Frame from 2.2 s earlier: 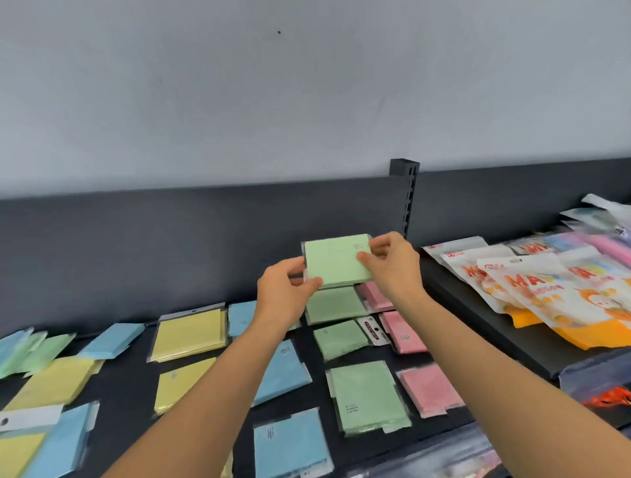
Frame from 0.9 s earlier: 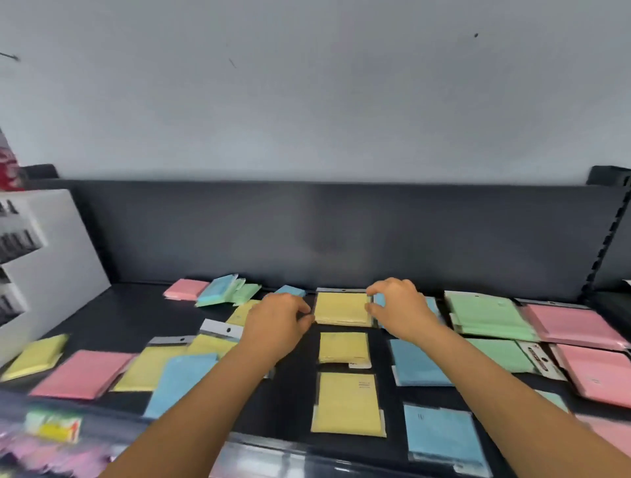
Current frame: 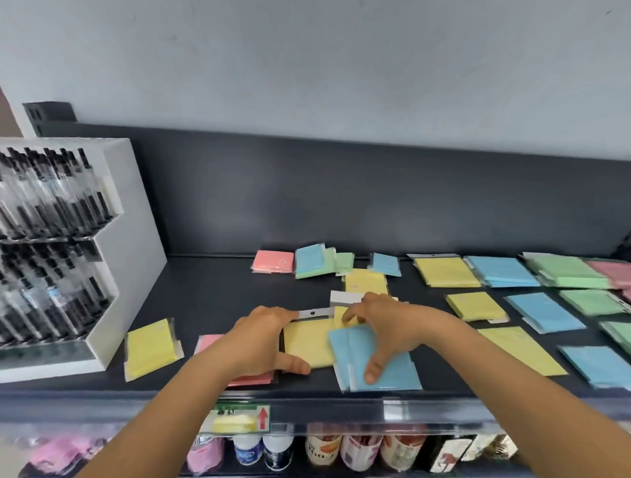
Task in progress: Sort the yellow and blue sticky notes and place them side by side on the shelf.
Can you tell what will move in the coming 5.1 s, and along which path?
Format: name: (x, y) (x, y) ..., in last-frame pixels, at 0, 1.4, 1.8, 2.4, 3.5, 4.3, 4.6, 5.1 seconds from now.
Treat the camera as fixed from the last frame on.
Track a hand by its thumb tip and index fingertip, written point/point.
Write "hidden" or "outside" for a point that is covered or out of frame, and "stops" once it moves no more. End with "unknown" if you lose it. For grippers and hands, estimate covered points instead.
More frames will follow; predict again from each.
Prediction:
large yellow sticky note pack: (310, 342) (469, 264) (481, 265) (457, 272) (447, 271) stops
blue sticky note pack: (377, 359) (510, 299) (532, 281) (550, 288) (537, 305) stops
blue sticky note pack: hidden (365, 333) (365, 333) (365, 333) (365, 333) (322, 327) (295, 316) (337, 285)
large pink sticky note pack: (229, 361) (229, 361) (229, 361) (229, 361) (229, 361) (217, 352) (220, 351) (269, 285)
left hand: (313, 370)/(302, 309) (437, 259)/(435, 251) (448, 250)/(431, 245) (432, 260)/(407, 258) (386, 277)/(369, 261) (239, 316)/(228, 295) (225, 381)/(230, 319) (265, 261)/(264, 256)
right hand: (363, 378)/(341, 317) (535, 276)/(527, 260) (562, 258)/(551, 250) (556, 264)/(544, 263) (482, 285)/(464, 269) (322, 344)/(301, 297) (295, 337)/(279, 285) (334, 307)/(329, 252)

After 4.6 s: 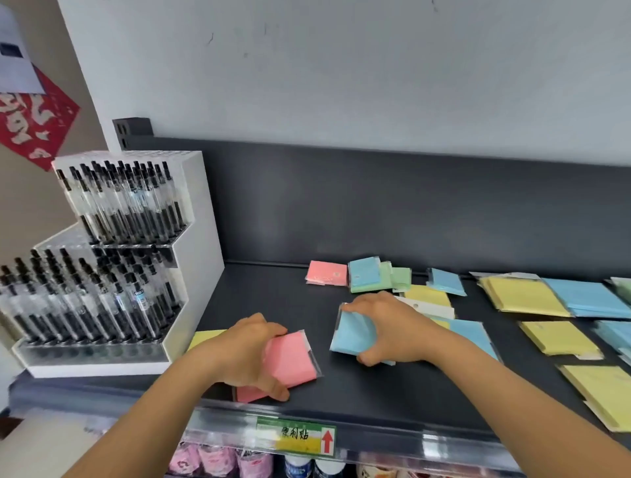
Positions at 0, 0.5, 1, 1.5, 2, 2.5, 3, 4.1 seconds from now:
blue sticky note pack: (356, 334) (402, 304) (564, 322) outside outside outside outside outside
large pink sticky note pack: (282, 365) (335, 302) (489, 312) outside outside outside outside outside
left hand: (287, 397)/(289, 331) (330, 276)/(328, 270) (487, 287)/(502, 273) outside outside outside outside (554, 325)/(547, 320)
right hand: (357, 356)/(338, 299) (400, 328)/(393, 269) (561, 347)/(559, 283) outside outside outside outside outside/(626, 317)

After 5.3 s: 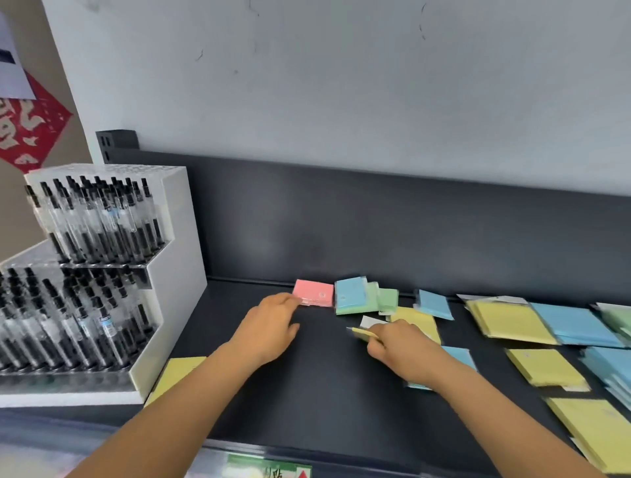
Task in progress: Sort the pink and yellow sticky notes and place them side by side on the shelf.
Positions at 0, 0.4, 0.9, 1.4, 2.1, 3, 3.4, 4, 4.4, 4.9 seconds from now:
yellow sticky note pack with white hang tab: (367, 333) (369, 335) (367, 336) (372, 335) (593, 351) (624, 334) (509, 298) (507, 320) (514, 320) (514, 320)
small pink sticky note pack: (314, 292) (318, 293) (313, 309) (306, 313) (520, 352) (557, 342) (488, 291) (521, 274) outside outside
left hand: (298, 320)/(300, 291) (299, 297)/(302, 291) (312, 320)/(297, 309) (288, 310)/(297, 299) (503, 348)/(506, 337) (541, 336)/(531, 324) (471, 289)/(465, 284) (501, 276)/(494, 265) outside outside
right hand: (373, 340)/(381, 351) (371, 337)/(381, 346) (371, 339)/(377, 351) (383, 345)/(378, 351) outside outside (550, 305)/(511, 288) (556, 304)/(529, 290) outside outside

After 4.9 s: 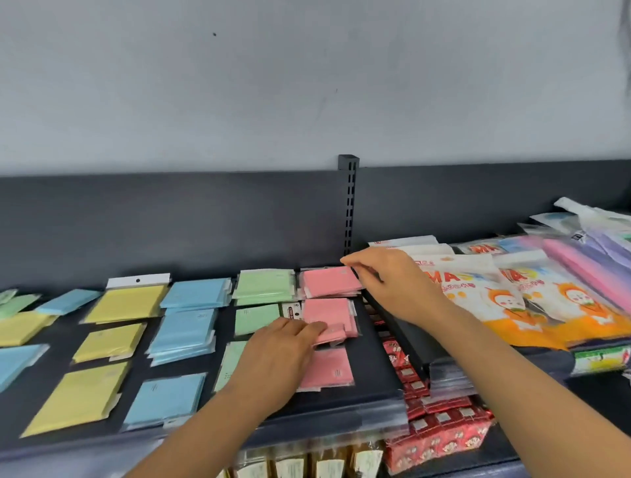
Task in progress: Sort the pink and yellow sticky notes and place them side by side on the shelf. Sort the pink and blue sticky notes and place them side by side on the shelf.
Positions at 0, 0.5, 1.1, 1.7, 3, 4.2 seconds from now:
small pink sticky note pack: (326, 334) (332, 363) (337, 360) stops
small pink sticky note pack: outside outside outside outside outside (26, 348)
small blue sticky note pack: outside outside outside outside outside (99, 384)
left hand: (308, 356)/(323, 334) (339, 371)/(332, 330) (30, 374)/(62, 343) outside outside (11, 356)/(39, 321)
right hand: (359, 264)/(340, 258) (336, 278)/(315, 271) (144, 310)/(119, 302) outside outside (100, 395)/(89, 376)

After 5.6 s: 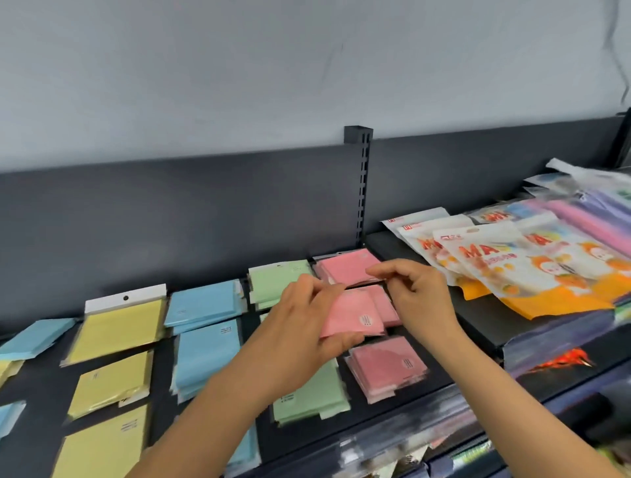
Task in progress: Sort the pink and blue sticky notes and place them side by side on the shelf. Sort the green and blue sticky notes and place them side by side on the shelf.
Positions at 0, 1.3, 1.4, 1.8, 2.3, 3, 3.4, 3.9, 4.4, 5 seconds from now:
small pink sticky note pack: (352, 313) (392, 360) stops
small blue sticky note pack: (36, 338) (36, 338) (36, 338) (36, 338) (36, 338) (25, 342) (23, 350) outside outside outside
left hand: (365, 331)/(352, 272) outside/(130, 430) outside outside outside outside outside outside outside outside
right hand: (395, 281)/(368, 271) (240, 353)/(203, 365) (175, 384)/(127, 399) outside outside outside/(12, 314) outside outside outside outside

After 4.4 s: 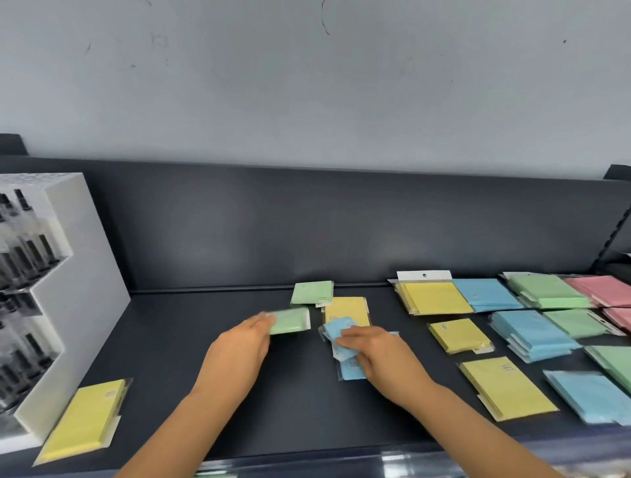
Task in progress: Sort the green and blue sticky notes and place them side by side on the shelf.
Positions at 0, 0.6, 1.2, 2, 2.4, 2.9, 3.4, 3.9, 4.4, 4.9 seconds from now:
small blue sticky note pack: (341, 336) (341, 337) (375, 299) (613, 360) (578, 384) (575, 393) stops
small green sticky note pack: (288, 320) (278, 337) (306, 309) (533, 330) (524, 312) (630, 312) outside (621, 282) (619, 323) (624, 365)
left hand: (258, 345)/(273, 326) (250, 356)/(261, 344) (274, 339)/(288, 315) (518, 338)/(536, 316) (518, 330)/(526, 304) (611, 328)/outside (608, 317)/(610, 286) (565, 308)/(552, 283) (546, 298)/(532, 276) (565, 322)/(555, 303)
right hand: (359, 345)/(333, 328) (351, 352)/(335, 333) (396, 317)/(380, 296) outside (612, 379)/(591, 380) outside outside outside outside/(628, 289) outside/(626, 318)

